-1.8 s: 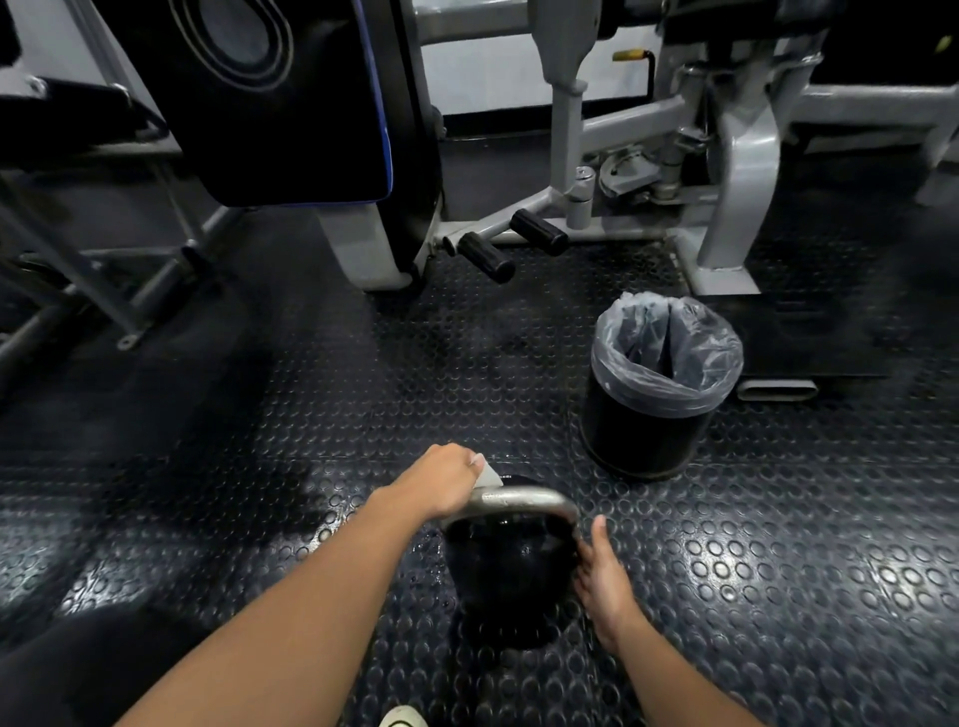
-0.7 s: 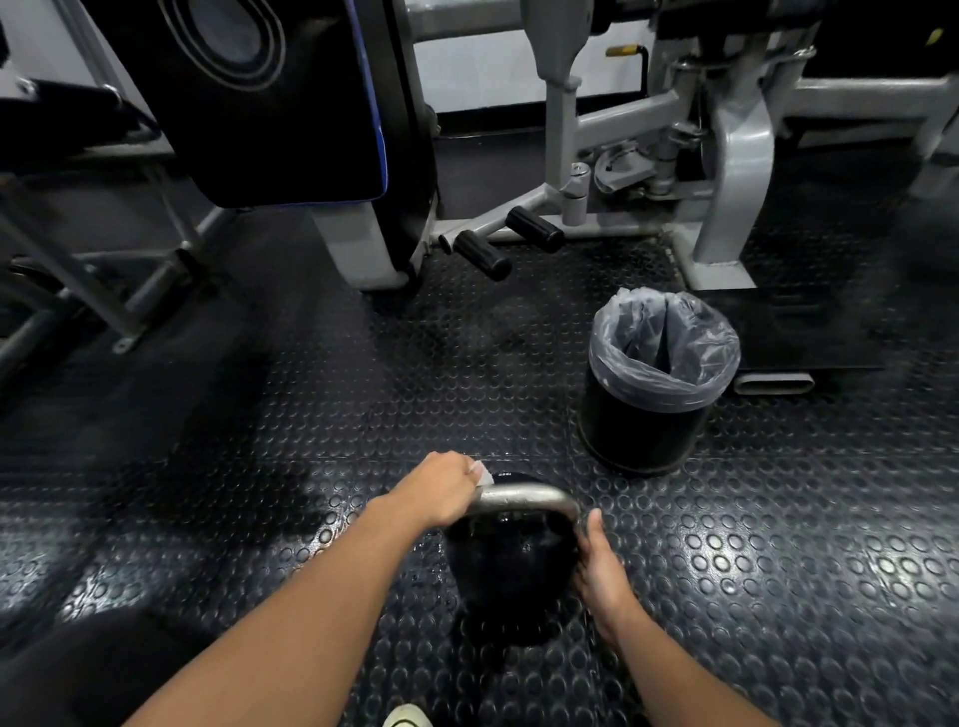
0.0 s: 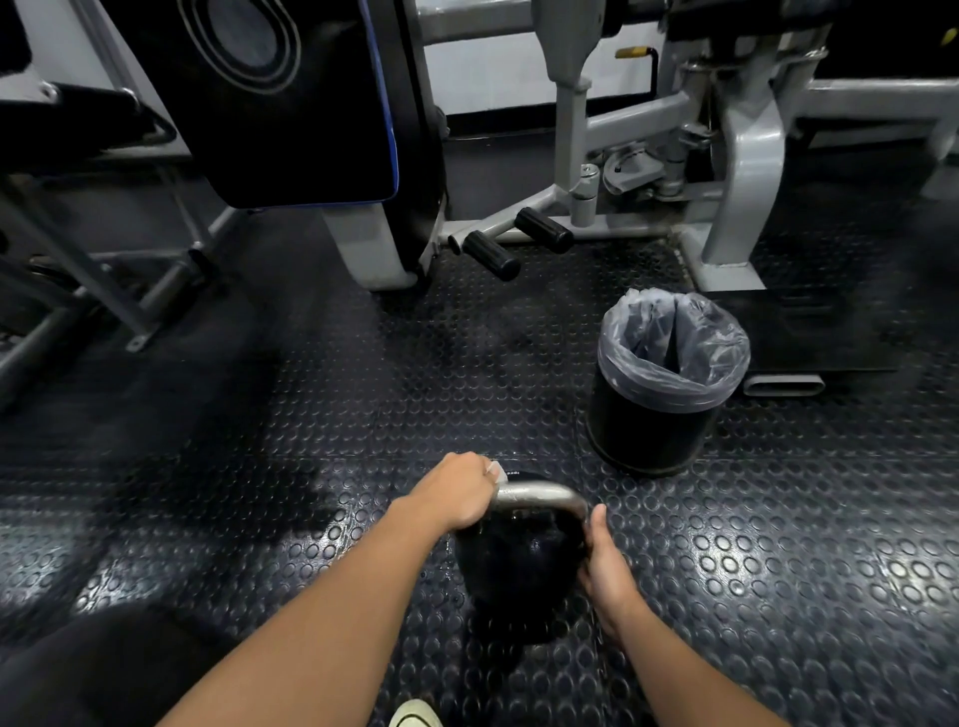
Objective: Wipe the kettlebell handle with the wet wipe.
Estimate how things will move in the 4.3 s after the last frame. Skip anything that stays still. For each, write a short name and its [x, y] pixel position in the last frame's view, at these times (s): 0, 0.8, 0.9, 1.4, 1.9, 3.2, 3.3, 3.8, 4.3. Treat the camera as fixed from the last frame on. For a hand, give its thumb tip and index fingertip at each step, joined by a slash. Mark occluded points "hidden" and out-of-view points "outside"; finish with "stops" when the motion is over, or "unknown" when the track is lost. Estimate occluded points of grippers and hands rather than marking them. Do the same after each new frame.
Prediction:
white wet wipe: [496, 474] [482, 478] [482, 482] [477, 481] [481, 489] [476, 485] [483, 491] stops
left hand: [486, 466]/[488, 500] [485, 482]/[480, 487] [484, 501]/[487, 488] [480, 510]/[478, 481] [488, 522]/[479, 476] [485, 508]/[473, 459] [486, 523]/[472, 468] [488, 528]/[472, 468] [490, 524]/[480, 465]

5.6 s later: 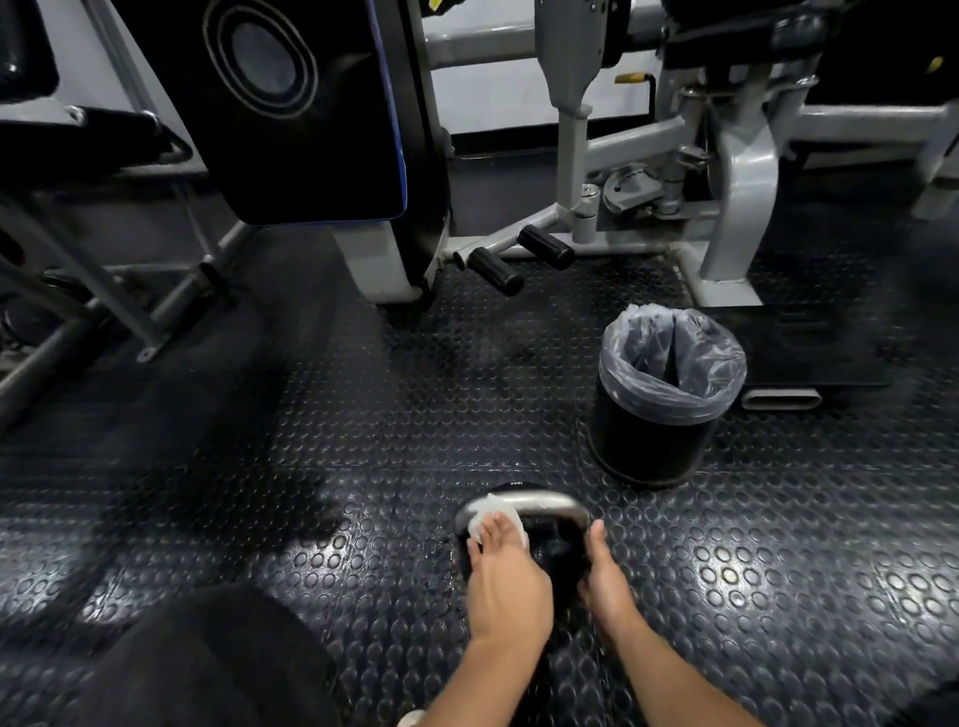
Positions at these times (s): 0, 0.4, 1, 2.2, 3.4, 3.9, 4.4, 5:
white wet wipe: [496, 514] [503, 518] [497, 520] [497, 518] [509, 533] [515, 533] [504, 531] [497, 534]
left hand: [511, 545]/[490, 497] [519, 519]/[493, 507] [508, 515]/[510, 525] [503, 515]/[518, 525] [492, 527]/[507, 520] [491, 533]/[503, 523] [487, 527]/[505, 522] [482, 531]/[490, 523]

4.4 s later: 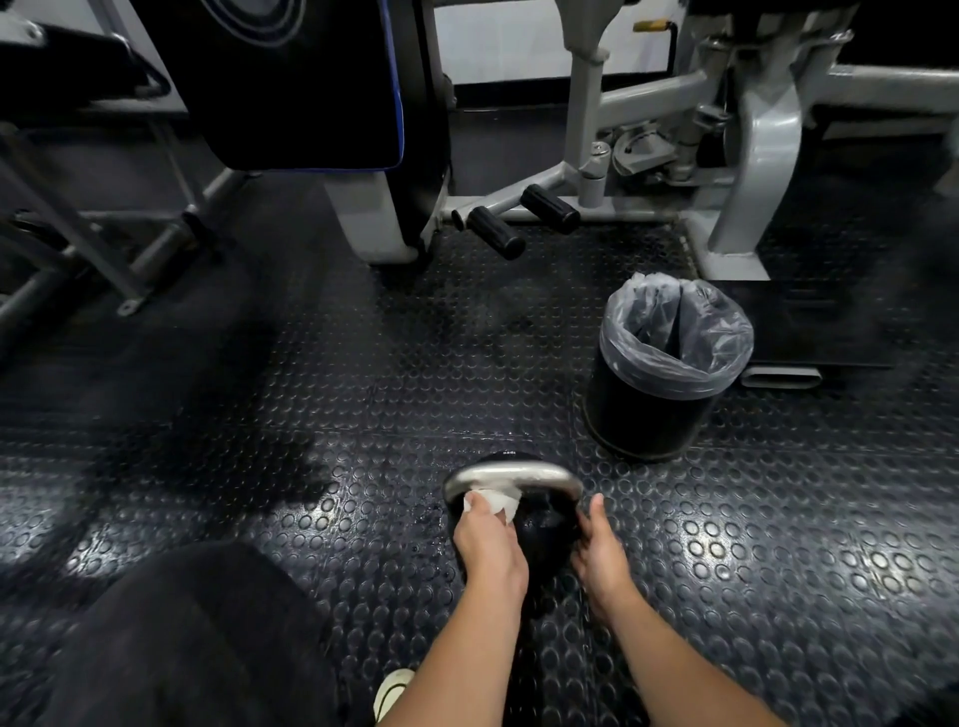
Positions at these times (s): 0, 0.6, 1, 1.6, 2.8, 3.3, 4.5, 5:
white wet wipe: [494, 501] [488, 503] [491, 513] [546, 462] [570, 418] [568, 409] [573, 455] [559, 450]
left hand: [477, 496]/[496, 492] [472, 500]/[480, 492] [467, 512]/[480, 514] [536, 435]/[545, 439] [543, 417]/[529, 407] [570, 429]/[560, 413] [429, 445]/[436, 476] [414, 454]/[433, 494]
right hand: [592, 498]/[559, 507] [593, 499]/[558, 507] [582, 484]/[557, 511] [548, 466]/[550, 470] [586, 394]/[568, 409] [572, 397]/[570, 395] [586, 456]/[564, 443] [558, 455]/[543, 470]

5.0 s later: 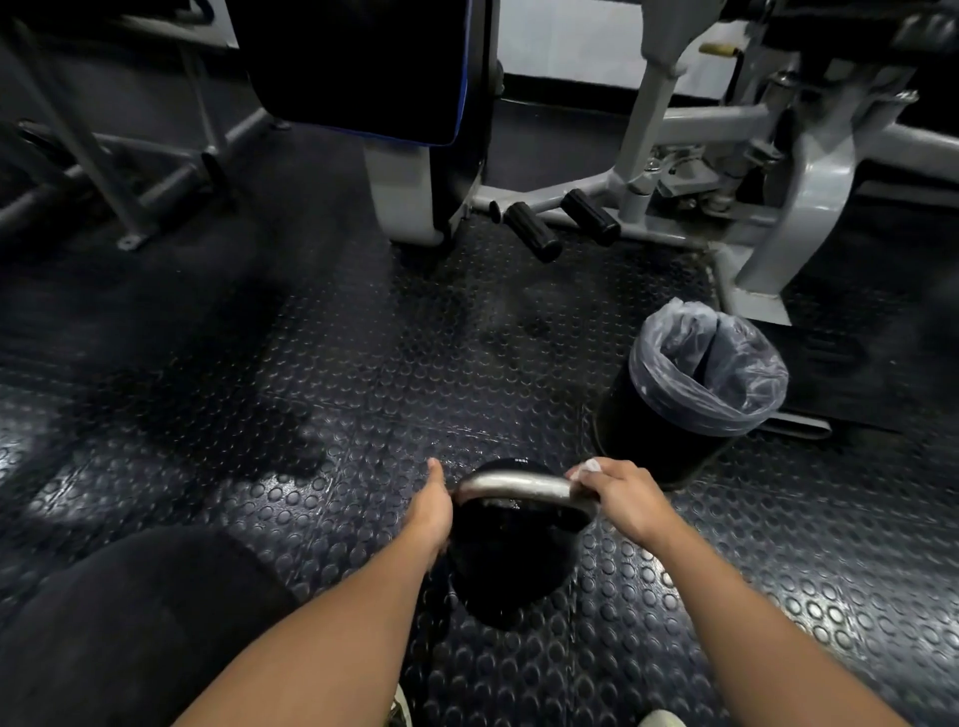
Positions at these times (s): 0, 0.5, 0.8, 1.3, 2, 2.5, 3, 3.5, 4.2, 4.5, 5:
white wet wipe: [586, 469] [596, 479] [589, 478] [582, 491] [577, 490] [582, 503] [586, 500] [583, 494] [585, 502] [570, 515] [578, 500]
right hand: [583, 474]/[567, 488] [600, 477]/[576, 481] [593, 479]/[568, 475] [584, 518]/[573, 480] [573, 524]/[574, 478] [571, 545]/[578, 492] [577, 534]/[588, 484] [578, 526]/[585, 483] [570, 541]/[589, 488] [556, 563]/[574, 504] [563, 548]/[582, 492]

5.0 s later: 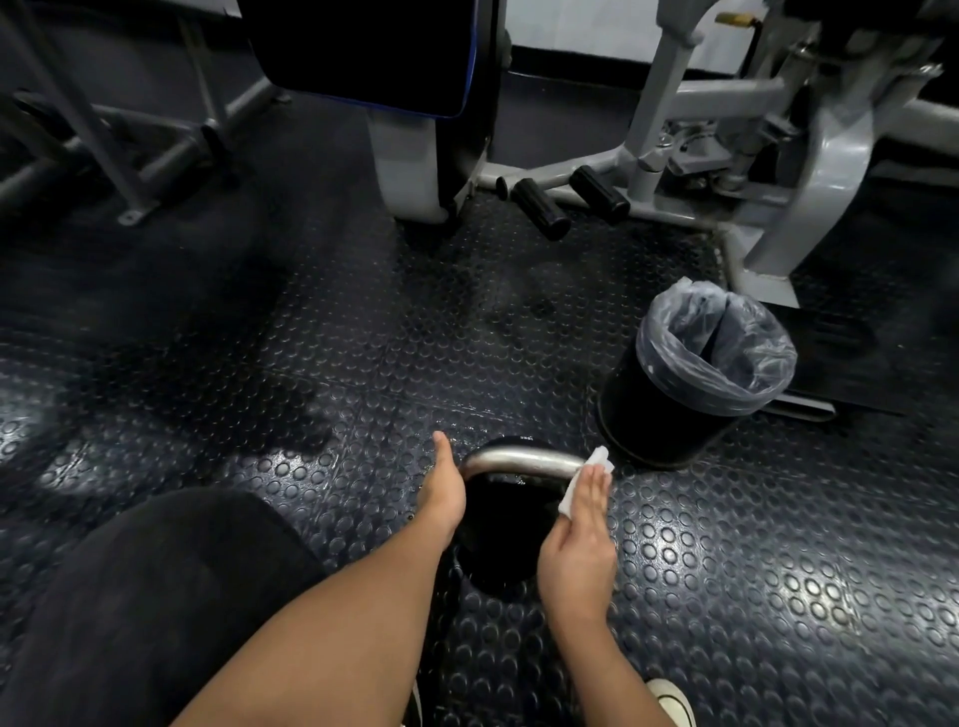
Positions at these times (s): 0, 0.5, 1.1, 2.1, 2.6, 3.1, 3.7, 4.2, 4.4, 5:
white wet wipe: [584, 475] [576, 482] [588, 494] [585, 497] [581, 500] [586, 500] [575, 501] stops
right hand: [569, 522]/[588, 468] [554, 528]/[578, 472] [572, 495]/[579, 487] [575, 513]/[576, 513] [576, 519]/[576, 519] [577, 516]/[576, 514] [567, 519]/[564, 514] [569, 513]/[565, 502] stops

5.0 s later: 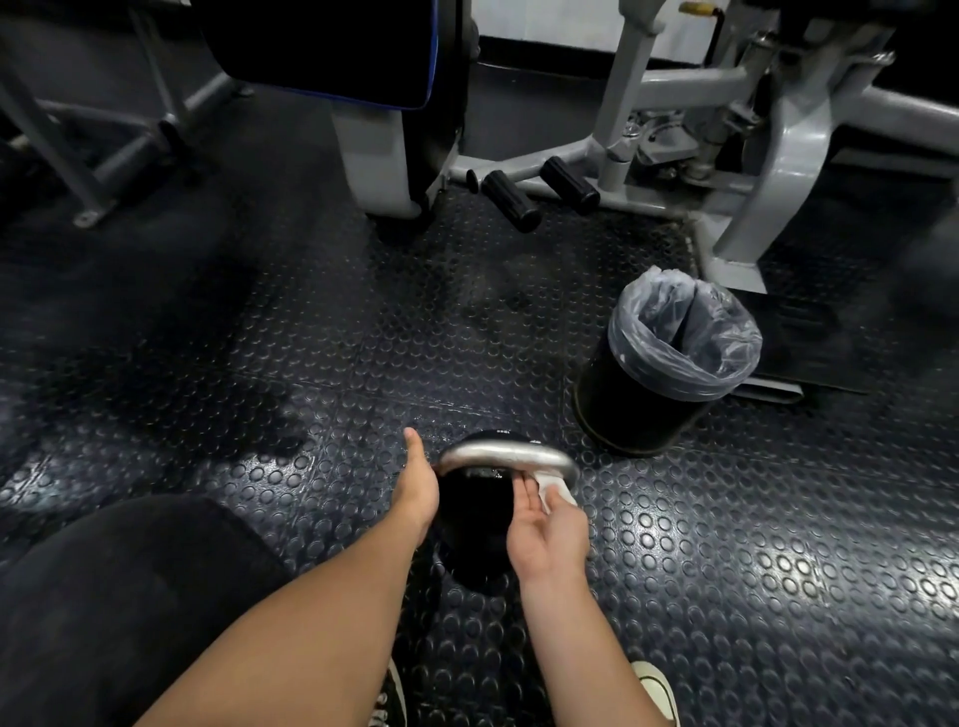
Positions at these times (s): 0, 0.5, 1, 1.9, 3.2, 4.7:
white wet wipe: [553, 487] [555, 492] [564, 490] [536, 435] [561, 441] [541, 456]
right hand: [545, 505]/[541, 495] [549, 509]/[548, 500] [560, 509]/[566, 506] [558, 433]/[523, 443] [585, 448]/[544, 447] [569, 505]/[539, 454]

